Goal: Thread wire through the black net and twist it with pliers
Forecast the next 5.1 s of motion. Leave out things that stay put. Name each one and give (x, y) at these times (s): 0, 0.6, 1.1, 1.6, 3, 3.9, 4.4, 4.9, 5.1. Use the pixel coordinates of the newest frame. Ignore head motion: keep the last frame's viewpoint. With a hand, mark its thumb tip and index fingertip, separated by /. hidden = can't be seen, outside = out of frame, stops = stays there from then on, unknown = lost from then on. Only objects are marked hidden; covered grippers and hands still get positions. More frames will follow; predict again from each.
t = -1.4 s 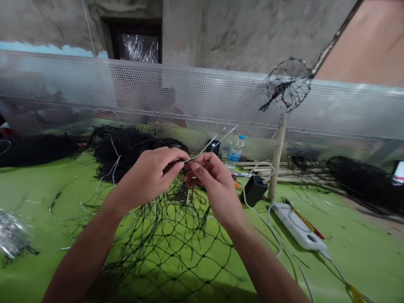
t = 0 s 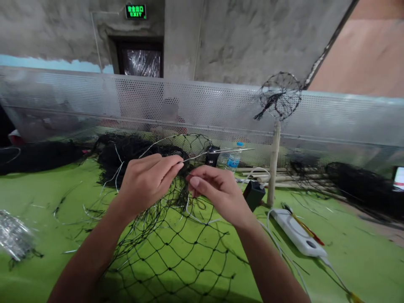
black net: (170, 236) (173, 242) (172, 243) (171, 241) hidden hidden (157, 235) (155, 247) (157, 243)
silver wire loop: (191, 159) (190, 165) (190, 168) (190, 169) hidden hidden (169, 165) (170, 182) (170, 177)
green-handled pliers: (200, 190) (200, 190) (200, 190) (200, 190) (200, 190) (207, 192) (192, 200) stops
left hand: (179, 166)/(182, 162) (183, 167)/(184, 167) (184, 170)/(187, 174) (185, 173)/(193, 167) unknown
right hand: (189, 175)/(188, 182) (195, 168)/(191, 166) (192, 169)/(190, 165) (189, 170)/(192, 169) (217, 175)/(214, 179) (210, 201)/(211, 198) (206, 197)/(209, 192) unknown

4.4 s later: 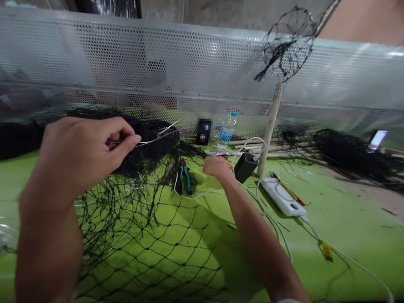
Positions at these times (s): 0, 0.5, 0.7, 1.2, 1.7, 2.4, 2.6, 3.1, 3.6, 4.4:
black net: (139, 223) (144, 228) (145, 226) (140, 231) (139, 231) (145, 238) (146, 237) (148, 237) (149, 231) (146, 233)
silver wire loop: (148, 141) (156, 161) (156, 156) (153, 151) (159, 153) (170, 156) (167, 158) (169, 159) (171, 153) (168, 155)
left hand: (134, 137)/(128, 138) (148, 157)/(143, 162) (146, 146)/(141, 151) (138, 139)/(134, 142) (148, 139)/(140, 148) (164, 153)/(162, 162) (167, 171)/(166, 159) (168, 169)/(168, 164) (166, 158)/(165, 159) (165, 159)/(169, 158)

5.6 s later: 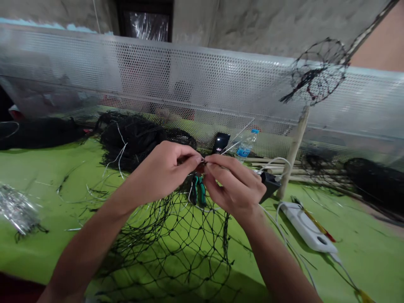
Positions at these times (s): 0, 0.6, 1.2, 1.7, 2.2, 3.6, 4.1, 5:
black net: (177, 236) (181, 239) (186, 237) (185, 239) (178, 243) (184, 240) (180, 236) (183, 238)
left hand: (202, 159)/(204, 171) (205, 159)/(212, 159) (214, 164)/(216, 157) (212, 159)/(216, 160) (205, 161)/(210, 161) (202, 161)/(202, 166) (197, 163)/(195, 172) (206, 164)/(206, 169)
right hand: (207, 167)/(204, 172) (214, 162)/(211, 164) (215, 158)/(209, 157) (215, 155)/(216, 154) (202, 170)/(205, 160) (209, 168)/(204, 165) (205, 171)/(201, 167) (210, 165)/(207, 174)

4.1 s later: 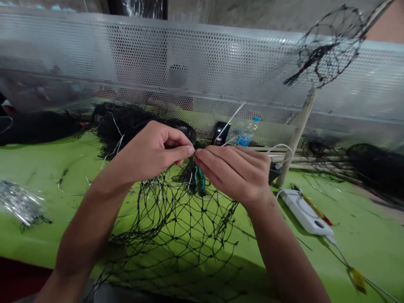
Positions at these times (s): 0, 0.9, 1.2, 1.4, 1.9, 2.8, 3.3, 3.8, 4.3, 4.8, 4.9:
black net: (177, 223) (179, 225) (179, 228) (178, 225) (175, 224) (176, 229) (177, 229) (177, 222) (187, 221) (191, 223) (188, 223)
silver wire loop: (195, 152) (207, 153) (198, 149) (196, 150) (195, 150) (194, 152) (196, 155) (207, 142) (202, 149) (205, 150) (206, 148)
left hand: (194, 151)/(192, 161) (202, 152)/(203, 157) (195, 145)/(192, 152) (193, 147)/(188, 159) (191, 148)/(186, 157) (192, 150)/(187, 160) (193, 153)/(186, 163) (203, 143)/(207, 146) (205, 151)/(199, 160) (203, 152)/(200, 157) (202, 150)/(198, 154)
right hand: (202, 159)/(197, 154) (207, 152)/(205, 162) (204, 155)/(197, 151) (203, 159)/(197, 154) (198, 157)/(195, 149) (201, 157)/(199, 157) (200, 163)/(195, 159) (208, 145)/(206, 146) (209, 152)/(204, 152) (211, 149)/(205, 153) (212, 149)/(205, 151)

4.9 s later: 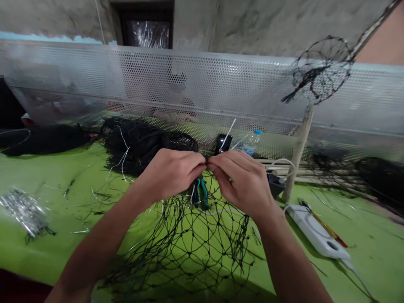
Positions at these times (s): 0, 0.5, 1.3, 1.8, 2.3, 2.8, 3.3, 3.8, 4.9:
black net: (189, 240) (188, 236) (188, 236) (190, 236) (194, 240) (197, 243) (202, 246) (209, 252) (172, 243)
silver wire loop: (207, 164) (202, 164) (209, 163) (209, 164) (212, 163) (207, 171) (211, 174) (214, 186) (183, 147)
left hand: (204, 166)/(200, 169) (206, 161)/(196, 175) (209, 160)/(204, 167) (208, 165)/(208, 165) (209, 165)/(213, 165) (211, 170)/(203, 181) (217, 178)/(207, 193) (220, 188)/(205, 214) (177, 150)/(176, 164)
right hand: (212, 165)/(207, 167) (212, 166)/(205, 167) (216, 166)/(208, 166) (217, 165)/(209, 164) (218, 163)/(212, 165) (217, 172)/(209, 171) (220, 173)/(212, 177) (219, 187)/(212, 189) (202, 165)/(202, 166)

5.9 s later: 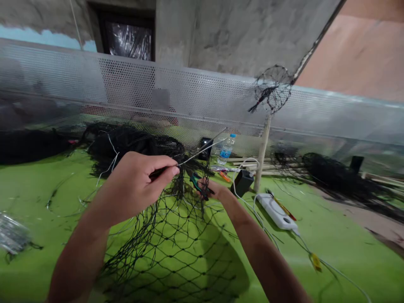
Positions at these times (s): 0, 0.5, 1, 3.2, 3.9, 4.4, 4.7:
black net: (164, 236) (173, 224) (168, 223) (165, 223) (162, 223) (155, 225) (155, 230)
silver wire loop: (184, 162) (184, 156) (177, 157) (167, 159) (172, 182) (170, 183) (172, 186)
green-handled pliers: (218, 179) (232, 173) (253, 189) (192, 209) (187, 206) (183, 205) (182, 200)
left hand: (177, 169)/(175, 173) (177, 163)/(174, 166) (171, 161)/(167, 166) (172, 181)/(171, 186) (168, 185)/(163, 188) (167, 185)/(159, 193) (169, 187)/(163, 194)

